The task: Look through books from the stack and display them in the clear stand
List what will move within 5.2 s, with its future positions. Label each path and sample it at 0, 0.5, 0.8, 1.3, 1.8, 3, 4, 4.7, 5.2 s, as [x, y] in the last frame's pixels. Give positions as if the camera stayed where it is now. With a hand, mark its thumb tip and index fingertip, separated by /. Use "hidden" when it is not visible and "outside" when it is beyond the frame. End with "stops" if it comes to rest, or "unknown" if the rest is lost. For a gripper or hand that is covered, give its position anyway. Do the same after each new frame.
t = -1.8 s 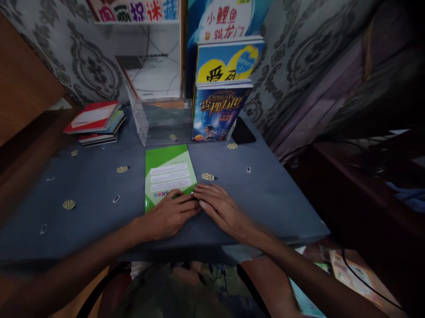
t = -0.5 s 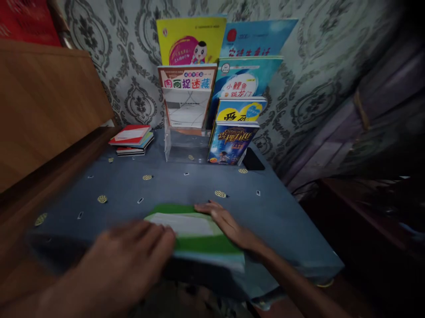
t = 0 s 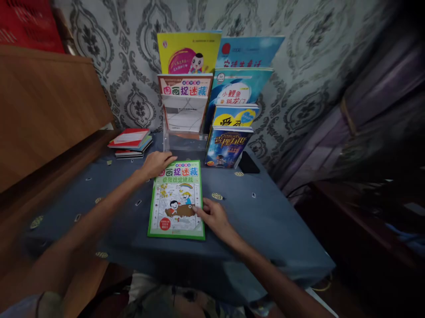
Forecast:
green picture puzzle book: [178, 197] [177, 202] [177, 202] [174, 203] [166, 206] [169, 204] [170, 203] [167, 201] [170, 194]
left hand: [175, 159]/[169, 164] [164, 183]/[167, 179] [163, 184]/[167, 179] [162, 181]/[168, 177] [172, 178]/[173, 175] [188, 189]/[191, 185] [189, 185]/[189, 186] [167, 186]/[170, 180] [177, 178]/[179, 173]
right hand: [192, 207]/[191, 207] [174, 201]/[169, 192] [170, 193]/[167, 180] [196, 182]/[191, 177] [199, 181]/[192, 177] [197, 187]/[190, 185] [206, 180]/[199, 177] [190, 194]/[186, 184] [188, 181]/[184, 174]

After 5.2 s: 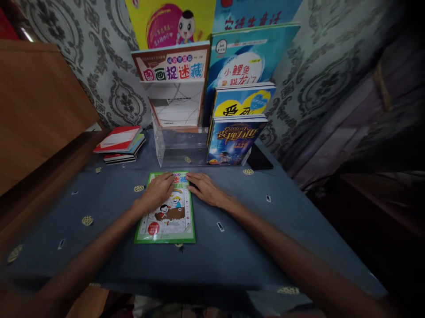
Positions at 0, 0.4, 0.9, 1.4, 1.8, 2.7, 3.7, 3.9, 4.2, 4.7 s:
left hand: [173, 184]/[177, 178] [179, 180]/[185, 174] [179, 182]/[187, 176] [179, 184]/[188, 179] [177, 198]/[191, 194] [182, 249]/[188, 229] [180, 244]/[187, 239] [179, 243]/[186, 239] [181, 245]/[186, 240] [178, 253]/[186, 241]
right hand: [187, 188]/[182, 178] [186, 187]/[182, 175] [188, 201]/[180, 189] [192, 223]/[182, 210] [192, 222]/[181, 210] [193, 222]/[182, 212] [205, 252]/[189, 228] [206, 252]/[191, 223] [205, 252]/[188, 234] [199, 260]/[185, 247]

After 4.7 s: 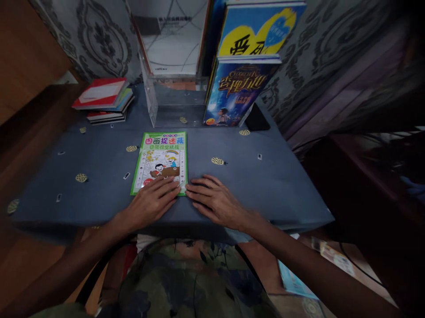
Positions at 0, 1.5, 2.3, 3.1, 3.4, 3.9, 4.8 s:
green picture puzzle book: [161, 163] [167, 191] [174, 168] [174, 169] [174, 169] [174, 169] [151, 165]
left hand: [175, 199]/[182, 190] [121, 224]/[140, 211] [153, 140]/[153, 139] [172, 143]/[182, 139] [179, 140]/[190, 137] [179, 140]/[189, 137] [186, 158]/[180, 153]
right hand: [193, 204]/[181, 195] [200, 196]/[187, 186] [193, 180]/[195, 165] [192, 182]/[189, 165] [191, 183]/[189, 164] [191, 143]/[186, 134] [198, 146]/[189, 140]

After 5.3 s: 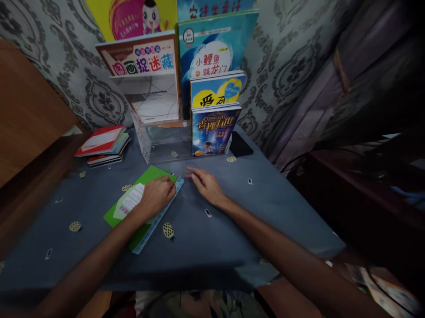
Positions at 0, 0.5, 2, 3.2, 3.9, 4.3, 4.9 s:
green picture puzzle book: [144, 204] [145, 204] [157, 199] stops
left hand: [174, 185]/[172, 192] [177, 190]/[174, 191] [131, 186]/[139, 180] [140, 209]/[140, 198] [141, 208]/[141, 194] [149, 194]/[148, 179] [170, 192]/[179, 183]
right hand: [191, 175]/[184, 168] [186, 183]/[176, 177] [158, 195]/[156, 183] [139, 192]/[137, 188] [165, 175]/[161, 168] [168, 163]/[163, 159] [167, 166]/[163, 162]

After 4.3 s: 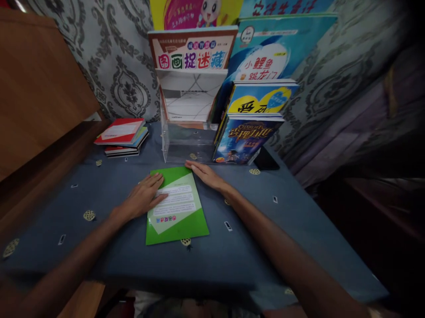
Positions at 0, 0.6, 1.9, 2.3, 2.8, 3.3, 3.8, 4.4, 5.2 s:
green picture puzzle book: [174, 202] [174, 202] [174, 202] [174, 202] [174, 202] [174, 202] [174, 202] [173, 213] [180, 258]
left hand: [167, 195]/[166, 179] [190, 197]/[199, 188] [171, 205]/[179, 195] [162, 204]/[175, 194] [165, 211]/[179, 200] [182, 198]/[188, 181] [196, 225]/[203, 201] [164, 267]/[173, 220] [147, 299]/[168, 280]
right hand: [190, 166]/[183, 160] [188, 168]/[182, 163] [191, 212]/[186, 192] [141, 274]/[146, 236] [196, 268]/[192, 239] [197, 269]/[191, 240] [197, 269]/[190, 240] [198, 266]/[191, 238] [214, 256]/[198, 245]

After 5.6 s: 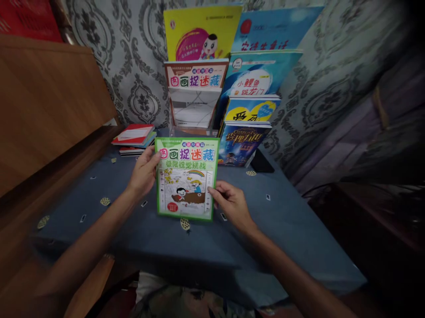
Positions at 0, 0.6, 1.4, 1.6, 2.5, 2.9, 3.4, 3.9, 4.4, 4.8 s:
green picture puzzle book: [187, 178] [190, 199] stops
left hand: [163, 154]/[165, 150] [173, 184]/[176, 174] [173, 184]/[176, 174] [179, 188]/[179, 173] [206, 229]/[223, 208] [208, 254]/[229, 235] [200, 263]/[216, 218] [183, 195]/[184, 178] [177, 183]/[179, 173] [177, 183]/[178, 173]
right hand: [207, 189]/[205, 193] [197, 194]/[193, 188] [201, 177]/[196, 170] [202, 174]/[196, 167] [200, 173]/[195, 167] [199, 174]/[196, 167] [198, 180]/[196, 170] [196, 184]/[195, 172] [184, 185]/[185, 174] [193, 183]/[196, 172]

